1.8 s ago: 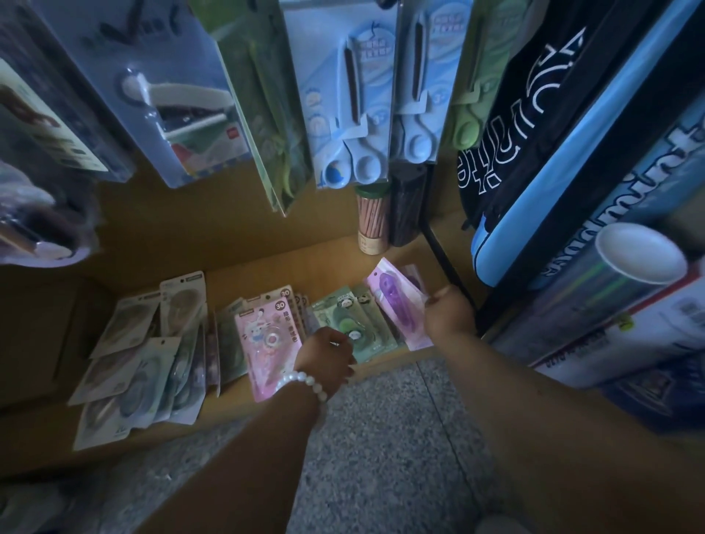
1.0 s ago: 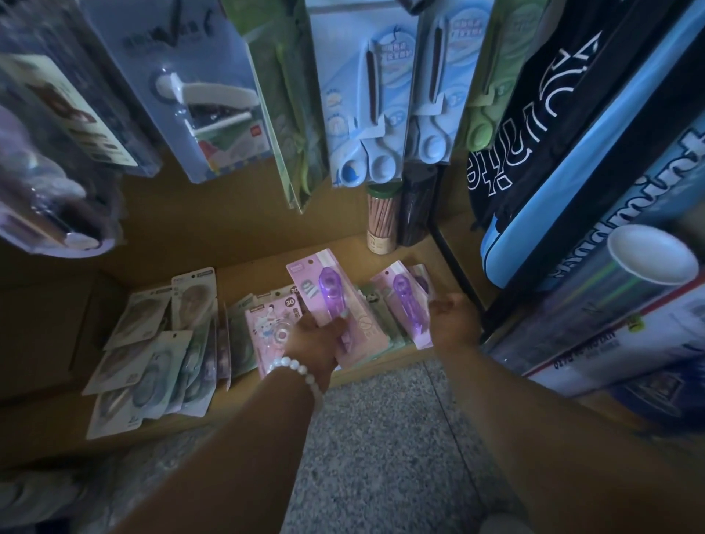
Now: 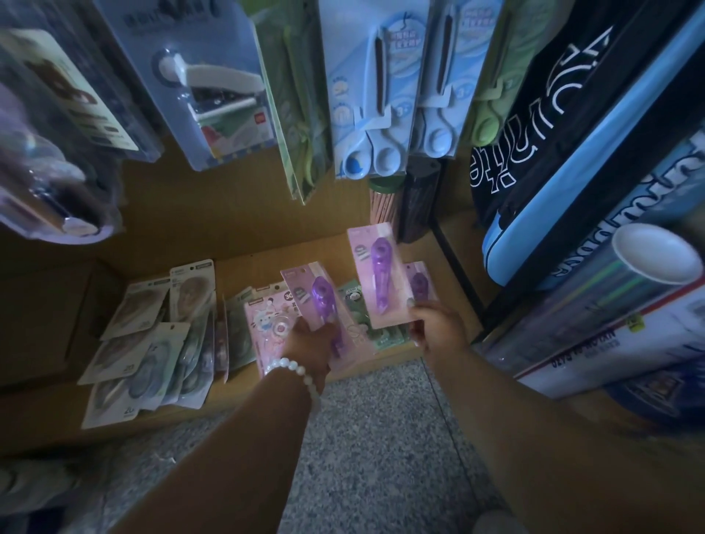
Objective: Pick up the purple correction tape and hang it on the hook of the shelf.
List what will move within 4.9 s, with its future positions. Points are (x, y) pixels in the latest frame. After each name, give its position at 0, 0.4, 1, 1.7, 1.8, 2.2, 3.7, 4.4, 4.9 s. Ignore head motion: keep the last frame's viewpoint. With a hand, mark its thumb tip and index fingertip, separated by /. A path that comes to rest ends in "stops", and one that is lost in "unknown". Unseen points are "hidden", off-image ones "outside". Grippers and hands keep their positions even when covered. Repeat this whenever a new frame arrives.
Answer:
purple correction tape in pink pack: (325, 313) (303, 304) (309, 311) (310, 312) (304, 313) (273, 316) hidden hidden hidden
purple correction tape in pink pack: (380, 275) (332, 301) (339, 312) (340, 316) (336, 317) (308, 321) hidden hidden hidden
purple correction tape in pink pack: (420, 288) (420, 288) (416, 300) (414, 294) (417, 285) (347, 298) hidden hidden hidden
left hand: (339, 313)/(336, 315) (335, 295)/(335, 303) (343, 317)/(344, 312) (342, 320)/(344, 316) (339, 319)/(338, 318) (322, 312)/(317, 316) unknown
right hand: (405, 310)/(405, 309) (367, 323)/(374, 328) (420, 306)/(450, 314) (434, 297)/(438, 312) (441, 291)/(439, 300) (386, 301)/(389, 315) unknown

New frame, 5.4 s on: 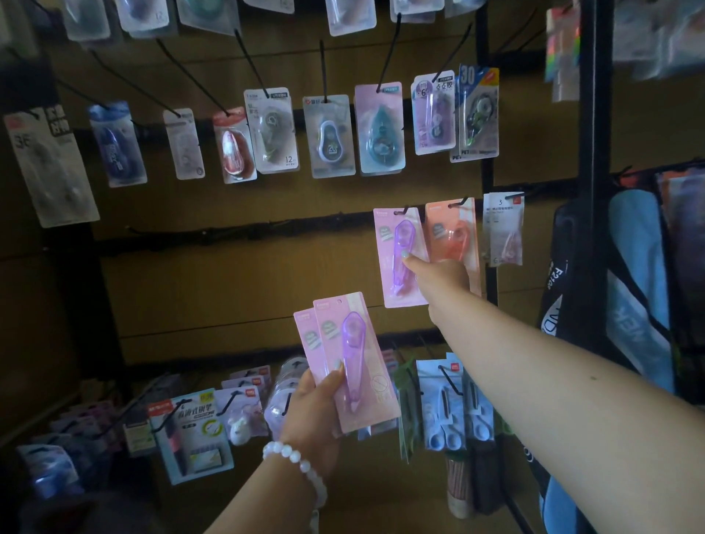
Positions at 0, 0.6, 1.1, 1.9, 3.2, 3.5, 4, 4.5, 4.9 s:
purple correction tape in pink pack: (314, 350) (315, 350) (337, 323) (345, 340) (371, 321) (400, 268) (406, 266) (397, 259) (393, 256)
purple correction tape in pink pack: (356, 361) (356, 360) (382, 335) (408, 264) (397, 251) hidden hidden hidden hidden
left hand: (344, 364)/(346, 358) (344, 358)/(346, 355) (358, 331)/(360, 328) (347, 332)/(350, 333) (373, 325)/(383, 331) (363, 328)/(373, 341) (359, 336)/(370, 348) (355, 361)/(362, 368) (356, 385)/(354, 386)
right hand: (405, 251)/(421, 265) (397, 278)/(407, 307) (393, 331)/(395, 343) (419, 253)/(421, 258) (395, 313)/(393, 323) (425, 262)/(423, 266) (428, 258)/(429, 263) (416, 256)/(415, 260) (413, 267)/(415, 283)

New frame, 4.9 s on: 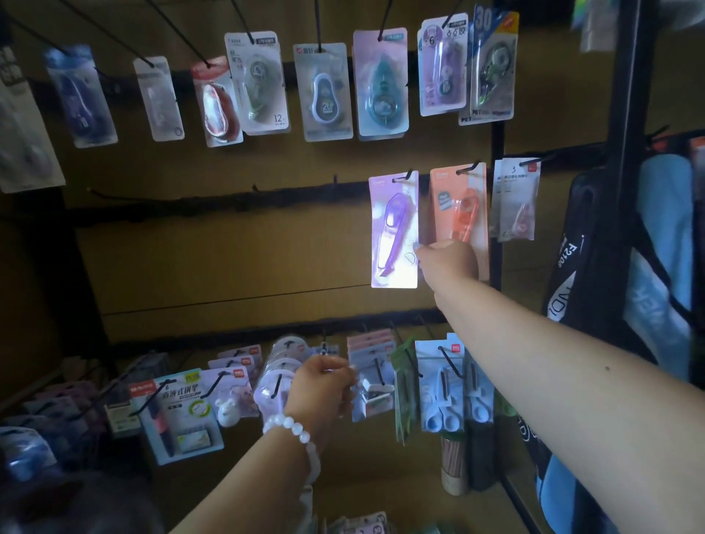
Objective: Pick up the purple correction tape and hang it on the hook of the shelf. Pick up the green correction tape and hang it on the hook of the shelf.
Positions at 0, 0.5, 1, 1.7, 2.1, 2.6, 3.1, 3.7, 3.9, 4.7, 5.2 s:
green correction tape pack: hidden hidden hidden outside outside outside outside outside (455, 525) outside outside
green correction tape pack: hidden hidden hidden (445, 518) (445, 518) (445, 518) (445, 518) (445, 518) (445, 518) (445, 518) (429, 510)
left hand: (352, 368)/(350, 369) (351, 441)/(348, 440) outside/(369, 533) outside outside outside outside outside outside outside outside
right hand: (418, 240)/(419, 257) (414, 369)/(423, 389) (443, 494)/(451, 511) outside unknown

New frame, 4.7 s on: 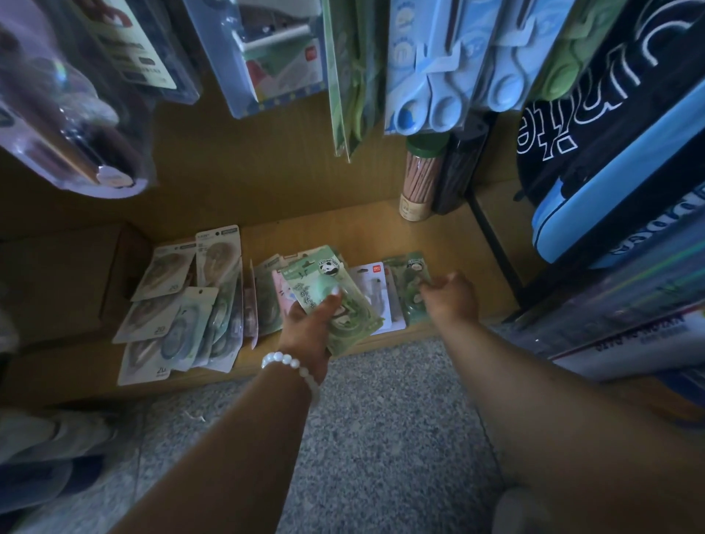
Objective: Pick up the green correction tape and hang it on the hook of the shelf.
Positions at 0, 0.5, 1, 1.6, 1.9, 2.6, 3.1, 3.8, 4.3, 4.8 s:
green correction tape pack: (333, 301) (338, 297) (332, 300) (242, 290) (168, 333) hidden hidden hidden hidden hidden
green correction tape pack: (411, 287) (409, 284) (406, 255) (311, 283) (262, 307) hidden hidden hidden hidden hidden
left hand: (341, 291)/(335, 289) (350, 290)/(341, 290) (338, 281)/(331, 290) (282, 250)/(302, 278) (264, 268)/(284, 286) unknown
right hand: (413, 279)/(432, 285) (403, 307)/(426, 303) (406, 274)/(423, 271) (307, 302)/(346, 278) (268, 303)/(310, 286) unknown

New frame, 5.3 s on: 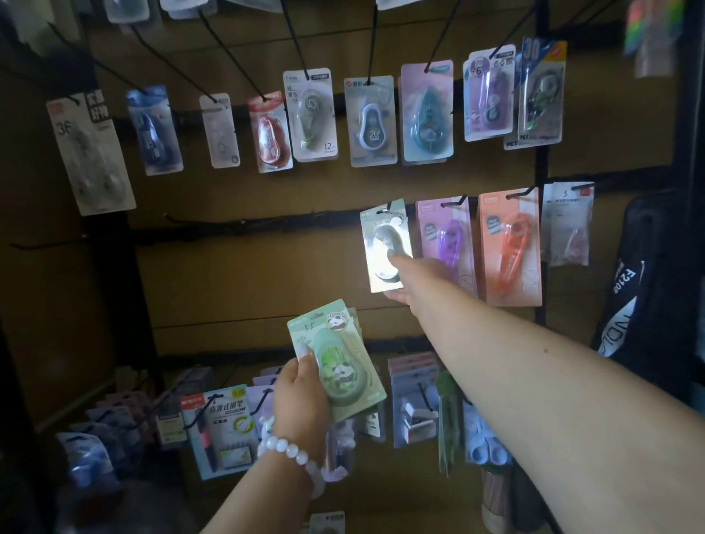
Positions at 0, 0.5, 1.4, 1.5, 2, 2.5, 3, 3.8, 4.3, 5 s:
green correction tape pack: hidden hidden (342, 339) (346, 344) (344, 353) (342, 357) (360, 334) (392, 245) (390, 249) (383, 247)
green correction tape pack: (336, 361) (356, 350) (399, 247) (398, 238) (394, 252) (386, 247) (390, 247) hidden hidden hidden
left hand: (309, 353)/(329, 362) (326, 332)/(345, 358) (321, 345)/(339, 346) (322, 345)/(340, 347) (320, 354)/(336, 355) (318, 356)/(336, 357) (334, 333)/(356, 334) (334, 331)/(348, 332) (330, 343)/(343, 344) (331, 361)/(344, 363)
right hand: (386, 251)/(399, 264) (351, 325)/(366, 352) (396, 237)/(401, 246) (396, 226)/(401, 238) (394, 236)/(399, 251) (387, 242)/(405, 258) (352, 330)/(359, 327) (388, 235)/(391, 240) (389, 234)/(392, 248) (382, 245)/(401, 262)

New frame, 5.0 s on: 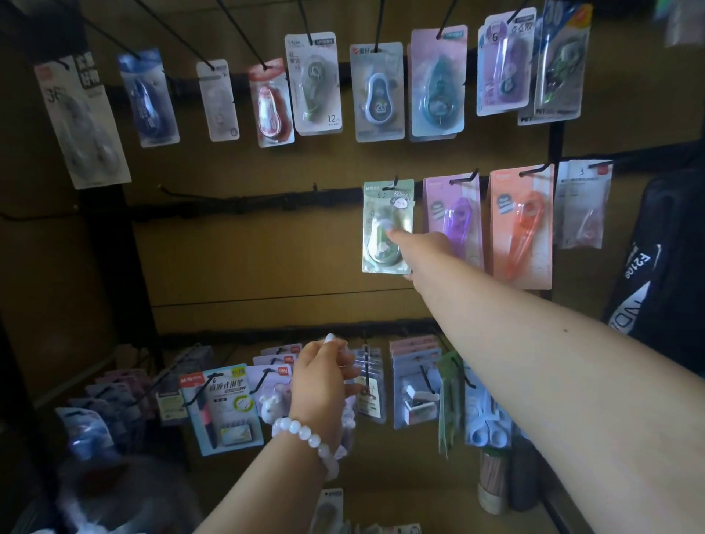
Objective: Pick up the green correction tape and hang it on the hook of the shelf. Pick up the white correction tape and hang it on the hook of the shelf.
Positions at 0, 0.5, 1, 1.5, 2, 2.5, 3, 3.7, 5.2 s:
left hand: (333, 342)/(346, 343) (360, 392)/(368, 403) (388, 498)/(384, 508) outside outside outside outside outside outside
right hand: (387, 223)/(407, 242) (402, 321)/(411, 339) (422, 459)/(429, 479) (462, 531)/outside outside outside outside outside outside

